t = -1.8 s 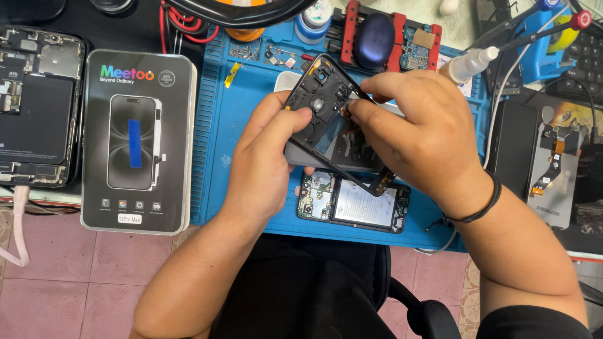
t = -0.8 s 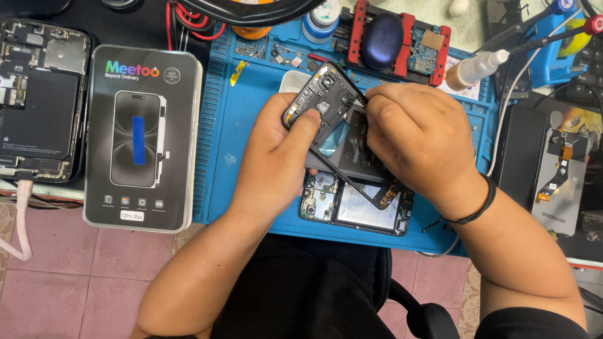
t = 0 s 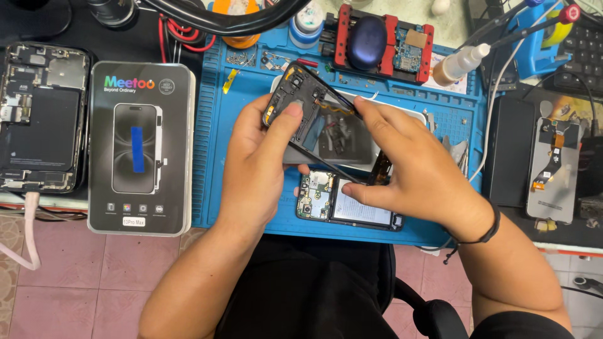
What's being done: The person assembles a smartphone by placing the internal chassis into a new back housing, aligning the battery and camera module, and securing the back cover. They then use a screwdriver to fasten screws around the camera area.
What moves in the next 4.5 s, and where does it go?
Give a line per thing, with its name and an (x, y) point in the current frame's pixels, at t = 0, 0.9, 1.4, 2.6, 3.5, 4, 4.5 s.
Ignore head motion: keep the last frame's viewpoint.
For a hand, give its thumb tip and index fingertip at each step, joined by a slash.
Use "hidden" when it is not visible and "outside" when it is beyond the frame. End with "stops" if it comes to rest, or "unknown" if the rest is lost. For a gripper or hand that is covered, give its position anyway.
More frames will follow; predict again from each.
black phone midframe: (327, 125) (273, 185) (254, 206) (263, 188) (252, 171) stops
white rectangular tray: (351, 127) (351, 127) (353, 145) (427, 52) (424, 50) (427, 32) (567, 108)
gray phone back cover: (320, 137) (320, 137) (320, 137) (422, 42) (419, 39) (424, 23) hidden
small phone parts in clear tape: (336, 138) (336, 138) (336, 138) (432, 37) (431, 18) (430, 8) hidden
left hand: (284, 107)/(289, 94) (305, 241)/(298, 164) (274, 248)/(279, 180) (258, 203)/(273, 162) (247, 191)/(265, 164) (249, 186)/(267, 152) (247, 182)/(264, 161)
right hand: (343, 192)/(353, 98) (300, 279)/(319, 172) (361, 190)/(365, 108) (403, 84)/(455, 45) (394, 137)/(438, 108) (396, 97)/(472, 53) (532, 212)/outside

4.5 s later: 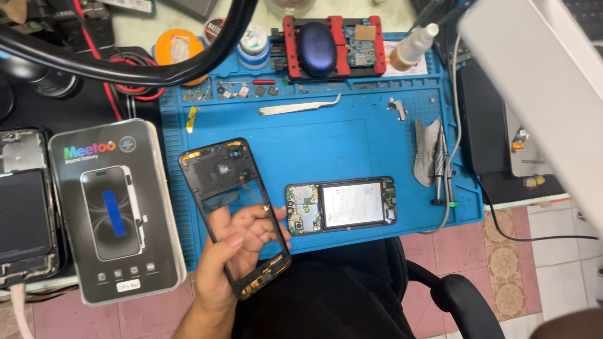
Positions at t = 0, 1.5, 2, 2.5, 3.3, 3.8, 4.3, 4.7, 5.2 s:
black phone midframe: (236, 217) (235, 222) (273, 238) (219, 229) (235, 232) (267, 229) (282, 218) (330, 211) (321, 194)
phone chassis with white battery: (341, 205) (341, 205) (341, 205) (340, 206) (354, 177) (351, 188) (336, 180) (337, 175) (337, 175)
white rectangular tray: (542, 94) (376, 48) stops
left hand: (235, 234)/(247, 204) (228, 236)/(243, 212) (257, 270)/(297, 219) (209, 257)/(234, 196) (232, 261)/(242, 195) (262, 264)/(273, 198) (276, 248)/(288, 189) (366, 256)/(338, 193) (362, 225)/(328, 168)
right hand: (529, 204)/outside (347, 115)/(405, 62) (345, 192)/(343, 160) (358, 238)/(346, 174) (381, 188)/(372, 176) (369, 206)/(366, 184) (347, 193)/(369, 182) (326, 194)/(332, 161) (322, 173)/(331, 143)

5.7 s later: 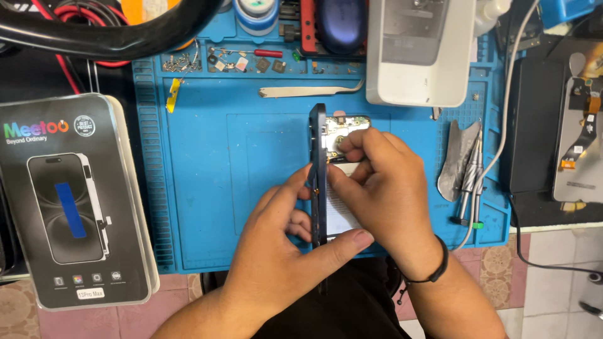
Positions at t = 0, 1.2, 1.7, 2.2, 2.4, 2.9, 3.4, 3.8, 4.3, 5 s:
black phone midframe: (318, 196) (306, 162) (305, 163) (301, 161) (297, 161) (298, 180) (307, 191) (312, 189) (312, 195) (288, 194)
left hand: (363, 245)/(319, 168) (365, 238)/(326, 159) (366, 243)/(323, 160) (359, 236)/(327, 158) (354, 230)/(331, 155) (356, 228)/(321, 156) (344, 224)/(321, 169) (340, 227)/(324, 176) (334, 222)/(317, 173) (288, 211)/(255, 159)
right hand: (329, 172)/(347, 144) (344, 170)/(352, 157) (344, 173)/(344, 155) (346, 176)/(340, 154) (347, 174)/(342, 155) (336, 190)/(331, 155) (354, 173)/(354, 144) (355, 174)/(356, 141) (352, 181)/(357, 143) (348, 182)/(360, 150)

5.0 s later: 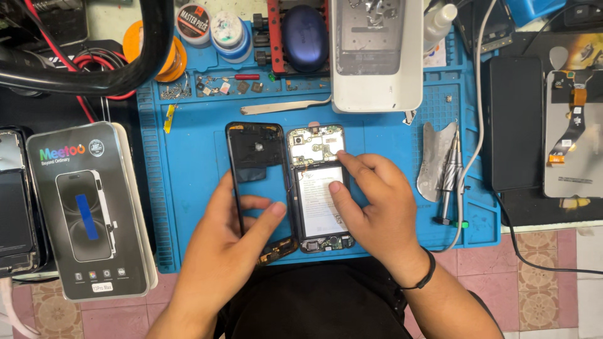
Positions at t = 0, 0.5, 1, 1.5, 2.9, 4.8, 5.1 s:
white rectangular tray: (377, 36) (377, 36) (381, 47) (335, 176) (332, 239) (255, 289) (270, 271)
gray phone back cover: (370, 21) (370, 21) (367, 40) (324, 166) (323, 251) (477, 205) (365, 259)
small phone parts in clear tape: (374, 13) (374, 13) (366, 33) (326, 174) (329, 272) hidden (360, 267)
left hand: (277, 212)/(250, 167) (287, 255)/(236, 199) (273, 269)/(230, 214) (305, 247)/(283, 179) (313, 312)/(295, 229) (205, 331)/(213, 245) (227, 316)/(221, 233)
right hand: (334, 184)/(342, 154) (387, 145)/(400, 107) (398, 128)/(404, 121) (385, 293)/(370, 281) (388, 289)/(407, 249) (504, 167)/(489, 160) (432, 243)/(407, 222)

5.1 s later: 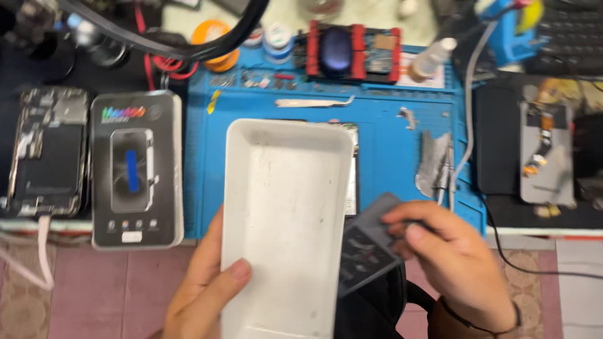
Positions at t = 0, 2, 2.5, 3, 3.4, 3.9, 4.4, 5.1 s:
white rectangular tray: (285, 235) outside hidden hidden hidden hidden hidden hidden
gray phone back cover: (366, 247) (277, 213) (356, 207) (373, 223) (350, 222) (344, 234) (339, 231) (329, 189)
small phone parts in clear tape: (360, 256) (274, 218) (351, 213) (369, 235) (346, 235) (340, 245) (340, 244) (336, 199)
left hand: (246, 267)/(244, 200) (267, 236)/(269, 201) (342, 235)/(339, 202) (362, 259)/(370, 227) (336, 259)/(349, 225) (333, 266)/(343, 230) (326, 278)/(340, 225) (343, 245)/(341, 186)
right hand: (427, 232)/(404, 218) outside unknown

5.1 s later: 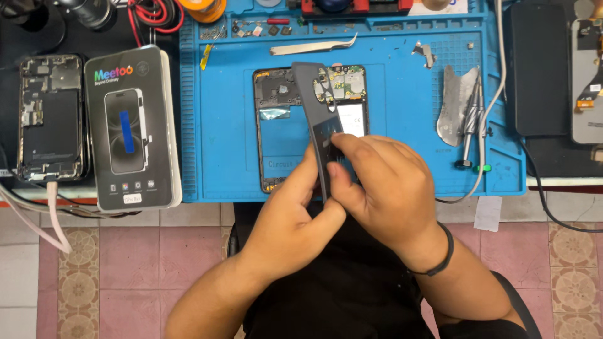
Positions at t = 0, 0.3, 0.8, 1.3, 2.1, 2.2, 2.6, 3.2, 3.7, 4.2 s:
gray phone back cover: (322, 137) (341, 119) (348, 118) (353, 120) (360, 124) (363, 123) (377, 117) (361, 116) (358, 118) (355, 112)
small phone parts in clear tape: (331, 146) (353, 136) (362, 134) (369, 134) (376, 139) (382, 136) (387, 138) (386, 145) (393, 151) (401, 151)
left hand: (342, 198)/(337, 133) (356, 182)/(351, 113) (364, 180)/(360, 114) (367, 183)/(366, 118) (366, 188)/(371, 129) (365, 184)/(370, 127) (370, 149)/(375, 127) (361, 140)/(373, 123) (358, 139)/(368, 124) (353, 133)/(361, 119)
right hand: (332, 165)/(340, 138) (362, 139)/(360, 119) (376, 132)/(368, 120) (384, 131)/(375, 121) (385, 146)/(387, 134) (383, 146)/(390, 133) (391, 140)/(405, 116) (399, 144)/(415, 119) (412, 145)/(423, 121) (423, 149)/(431, 124)

